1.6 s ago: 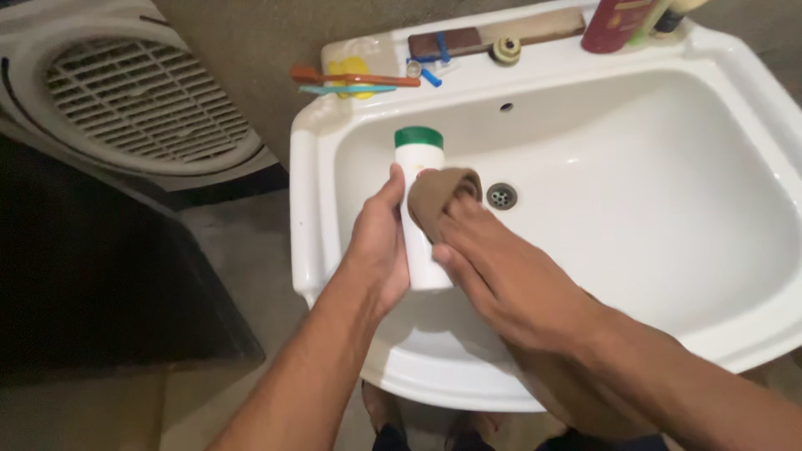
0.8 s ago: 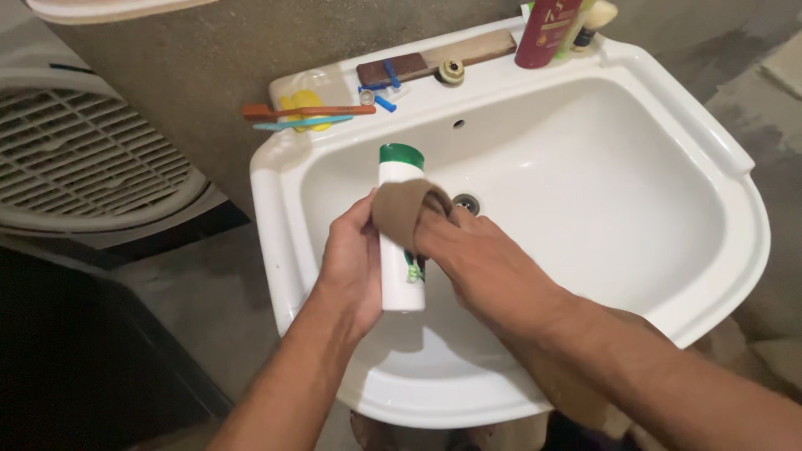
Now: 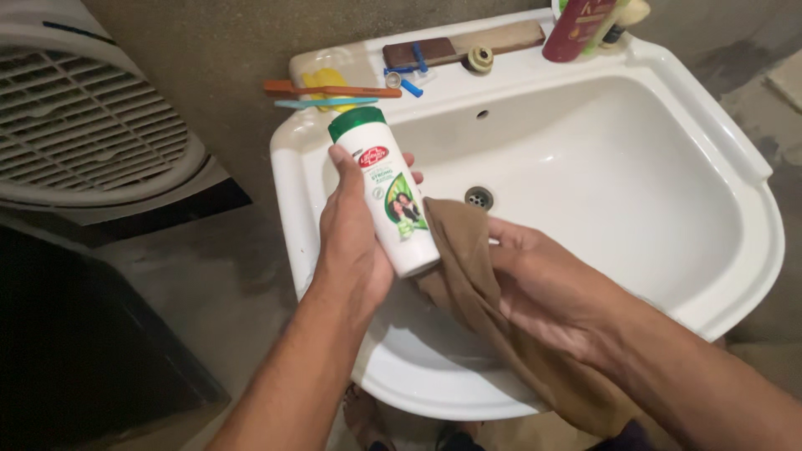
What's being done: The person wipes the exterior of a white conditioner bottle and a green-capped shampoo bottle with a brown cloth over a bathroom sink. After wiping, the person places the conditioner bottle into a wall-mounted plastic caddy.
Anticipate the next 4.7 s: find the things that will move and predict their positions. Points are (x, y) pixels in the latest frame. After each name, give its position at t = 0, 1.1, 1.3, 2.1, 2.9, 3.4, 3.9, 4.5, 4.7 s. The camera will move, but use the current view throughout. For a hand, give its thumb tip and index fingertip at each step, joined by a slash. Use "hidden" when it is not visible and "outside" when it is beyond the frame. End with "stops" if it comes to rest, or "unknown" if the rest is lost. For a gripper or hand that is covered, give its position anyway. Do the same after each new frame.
white shampoo bottle with green cap: (385, 192) (456, 170) (468, 161) (443, 181) (423, 181) (426, 190) (441, 207) (451, 236) (448, 232)
brown cloth: (495, 313) (503, 306) (506, 289) (515, 285) (486, 224) (500, 212) (518, 293) (522, 207) (533, 294)
left hand: (334, 153)/(393, 152) (441, 150)/(445, 139) (454, 147)/(440, 108) (473, 204)/(404, 155) (403, 152)/(430, 153) (411, 158)/(437, 163) (424, 169)/(448, 182) (447, 171)/(459, 178) (434, 172)/(452, 179)
right hand: (461, 231)/(423, 231) (465, 187)/(456, 162) (480, 155)/(464, 151) (476, 151)/(449, 149) (473, 232)/(444, 176) (464, 190)/(431, 152) (468, 177)/(453, 174) (473, 191)/(452, 161) (472, 188)/(441, 150)

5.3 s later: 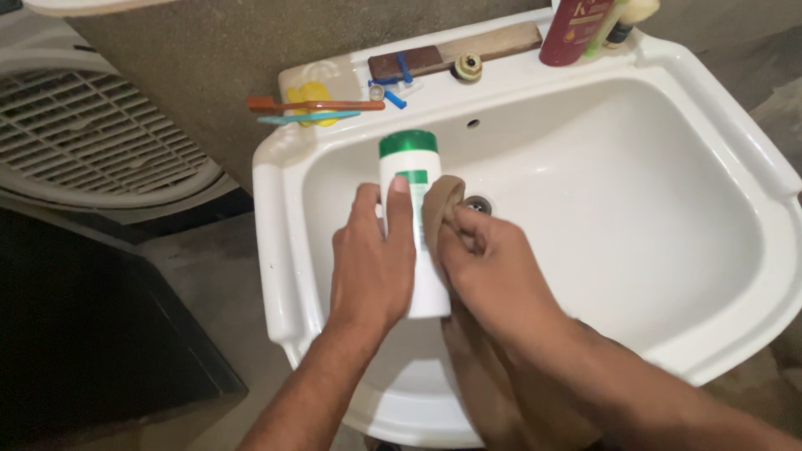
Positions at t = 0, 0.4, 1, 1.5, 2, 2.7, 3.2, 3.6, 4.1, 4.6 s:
white shampoo bottle with green cap: (416, 224) (411, 213) (411, 210) (398, 218) (384, 183) (388, 197) (414, 190) (435, 199) (434, 215) (392, 230)
brown cloth: (482, 338) (476, 343) (487, 337) (505, 334) (484, 338) (495, 345) (504, 348) (515, 345) (513, 338) (507, 297)
left hand: (403, 184)/(397, 216) (397, 172)/(388, 205) (391, 176)/(390, 204) (397, 153)/(386, 175) (333, 155)/(413, 158) (341, 173)/(418, 176) (368, 171)/(437, 182) (412, 188)/(431, 185) (410, 203)/(439, 206) (354, 197)/(415, 205)
right hand: (442, 231)/(421, 233) (436, 231)/(414, 254) (438, 225)/(420, 234) (427, 240)/(409, 214) (434, 215)/(423, 221) (446, 213)/(437, 256) (451, 204)/(442, 230) (457, 198)/(454, 205) (462, 191)/(458, 214) (495, 233)/(477, 242)

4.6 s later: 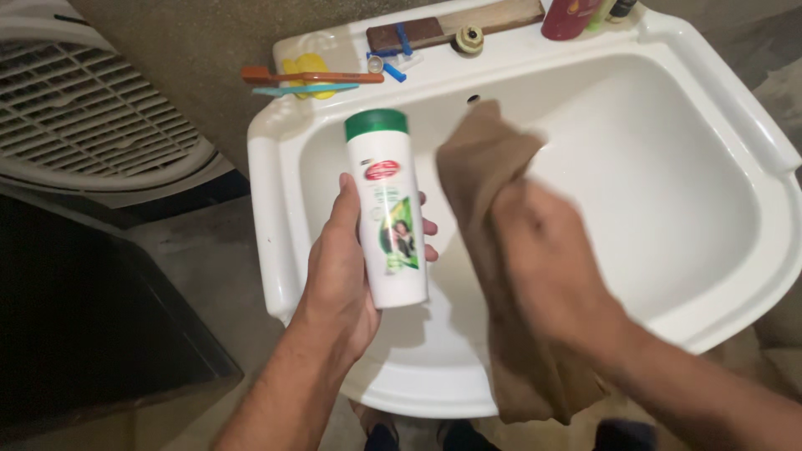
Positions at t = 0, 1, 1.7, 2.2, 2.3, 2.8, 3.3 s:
white shampoo bottle with green cap: (388, 208) (412, 215) (427, 212) (436, 199) (428, 187) (421, 171) (437, 189)
brown cloth: (504, 276) (462, 265) (476, 287) (494, 300) (485, 295) (480, 301) (489, 308)
left hand: (349, 174)/(412, 183) (385, 182)/(428, 194) (395, 168)/(443, 184) (402, 169)/(450, 171) (392, 153)/(448, 160) (372, 128)/(438, 138) (398, 147)/(441, 155)
right hand: (493, 210)/(474, 221) (445, 273)/(418, 219) (468, 233)/(448, 203) (472, 205)/(458, 186) (459, 249)/(445, 228) (471, 220)/(446, 205) (484, 214)/(456, 198)

